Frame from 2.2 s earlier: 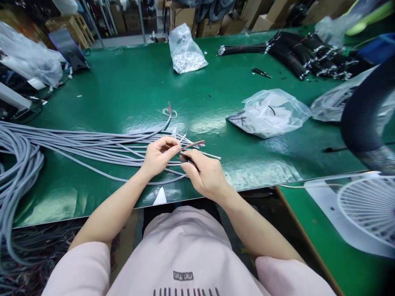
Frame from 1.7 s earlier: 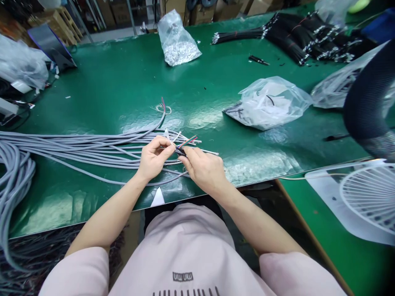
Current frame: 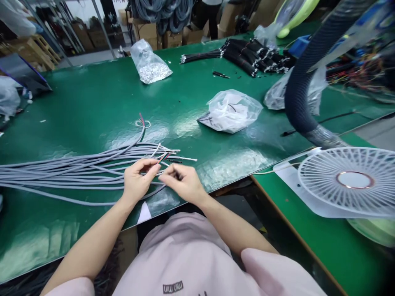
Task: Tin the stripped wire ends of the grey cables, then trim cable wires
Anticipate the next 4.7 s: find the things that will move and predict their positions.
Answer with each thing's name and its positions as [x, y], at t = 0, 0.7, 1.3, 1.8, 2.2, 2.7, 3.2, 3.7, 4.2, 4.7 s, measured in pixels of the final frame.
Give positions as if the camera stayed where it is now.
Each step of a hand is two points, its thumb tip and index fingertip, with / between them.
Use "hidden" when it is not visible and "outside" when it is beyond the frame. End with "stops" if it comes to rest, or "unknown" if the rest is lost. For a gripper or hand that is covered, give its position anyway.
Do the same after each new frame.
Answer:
black thread snips: [175, 174] [178, 159] [176, 157] [174, 168] [172, 162] [168, 157] [161, 182] [157, 181] [158, 180] [159, 178]
grey cable with exposed coloured wires: [154, 166] [153, 166] [152, 169] [145, 181] [145, 179] [136, 180] [140, 181] [143, 182] [144, 183] [150, 182]
left hand: [159, 166]/[158, 163] [157, 165]/[157, 165] [155, 171]/[155, 170] [155, 176]/[136, 155] [154, 182]/[154, 165] [149, 183]/[151, 179] [153, 188]/[153, 182] [145, 184]/[152, 171] [155, 181]/[158, 175] [157, 174]/[156, 172]
right hand: [158, 178]/[164, 183] [160, 161]/[164, 163] [161, 159]/[164, 160] [158, 169]/[159, 170] [155, 168]/[157, 169] [163, 164]/[157, 162] [157, 186]/[153, 179] [154, 185]/[149, 181] [152, 188]/[152, 188] [154, 182]/[155, 185]

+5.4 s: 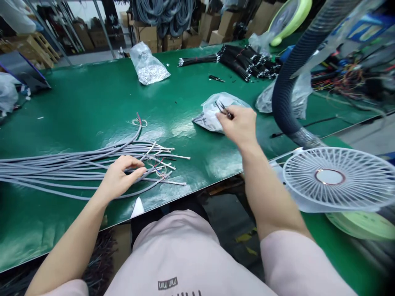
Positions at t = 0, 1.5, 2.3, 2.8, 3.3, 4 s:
black thread snips: [225, 111] [196, 146] [192, 156] [193, 154] hidden hidden
grey cable with exposed coloured wires: [145, 171] [130, 140] hidden hidden hidden hidden
left hand: [148, 169]/[145, 166] [136, 141]/[134, 143] unknown
right hand: [212, 115]/[221, 121] [184, 146]/[184, 145] [183, 159]/[182, 156] [187, 155]/[186, 151] [182, 166]/[177, 163] [164, 156]/[160, 156]

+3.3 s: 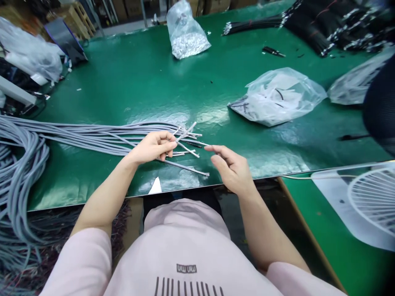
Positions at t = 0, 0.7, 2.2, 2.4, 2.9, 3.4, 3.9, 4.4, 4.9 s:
grey cable with frayed shield end: [173, 144] [167, 138] [177, 144] [177, 144] [175, 148] [174, 143] [178, 151] stops
left hand: [179, 146]/[176, 148] [170, 137]/[172, 141] [178, 146]/[176, 151] [178, 146]/[177, 151] [178, 148]/[178, 155] [176, 146]/[176, 151] [179, 152]/[180, 154] stops
right hand: [211, 154]/[205, 150] [189, 140]/[185, 140] [192, 155]/[184, 157] [191, 155]/[184, 156] [189, 157]/[182, 161] unknown

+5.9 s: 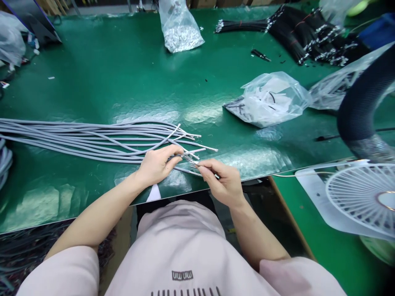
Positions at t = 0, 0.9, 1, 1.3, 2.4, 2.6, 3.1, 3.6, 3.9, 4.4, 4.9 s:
left hand: [180, 158]/[183, 154] [179, 158]/[191, 151] [179, 157]/[190, 145] [179, 157]/[185, 139] [177, 154]/[175, 128] [176, 150]/[171, 126] [176, 151]/[170, 125] [177, 154]/[172, 125] [177, 155]/[174, 130] [184, 155]/[182, 155] [182, 152]/[177, 151]
right hand: [201, 168]/[196, 170] [193, 176]/[185, 177] [187, 190]/[178, 191] [204, 161]/[200, 163] [198, 166]/[191, 168] [194, 163]/[189, 166] [189, 161]/[182, 163] [187, 159]/[181, 162] [188, 158]/[181, 163] [190, 156]/[185, 160] [196, 164]/[190, 165]

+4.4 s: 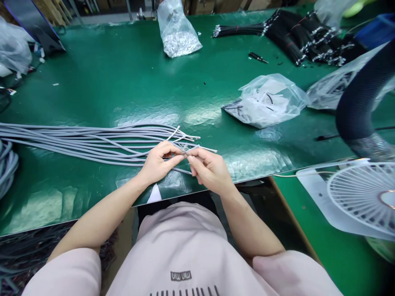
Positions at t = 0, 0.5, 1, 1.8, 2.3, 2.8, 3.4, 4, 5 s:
right hand: [189, 157]/[185, 161] [196, 165]/[190, 165] [191, 161]/[185, 159] [196, 163]/[186, 151] [193, 162]/[182, 150] [197, 164]/[185, 151] [193, 159]/[183, 147] [203, 161]/[193, 145] [190, 161]/[181, 148]

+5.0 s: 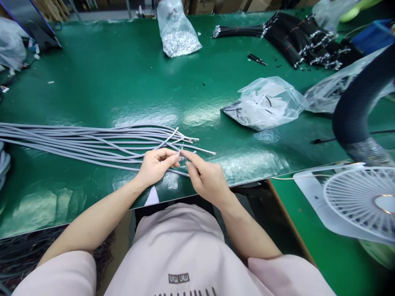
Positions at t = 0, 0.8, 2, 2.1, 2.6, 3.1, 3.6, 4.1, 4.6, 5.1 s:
grey cable with frayed shield end: [177, 154] [175, 153] [173, 156] [171, 162] [176, 165] [177, 166] [177, 165] [177, 166] [177, 165] [176, 162]
left hand: [183, 155]/[179, 158] [181, 153]/[175, 154] [171, 150]/[173, 157] [174, 159]/[173, 170] [177, 166]/[176, 168] [179, 166]/[176, 165] [178, 167]/[175, 165] [178, 167]/[172, 166] [179, 168]/[176, 167] [175, 163]/[176, 163]
right hand: [188, 163]/[179, 150] [187, 160]/[180, 143] [192, 156]/[181, 144] [194, 157]/[183, 145] [217, 170]/[204, 160] [203, 172]/[191, 166] [199, 170]/[187, 166] [198, 169]/[186, 165] [191, 168]/[186, 166] [190, 166]/[188, 165]

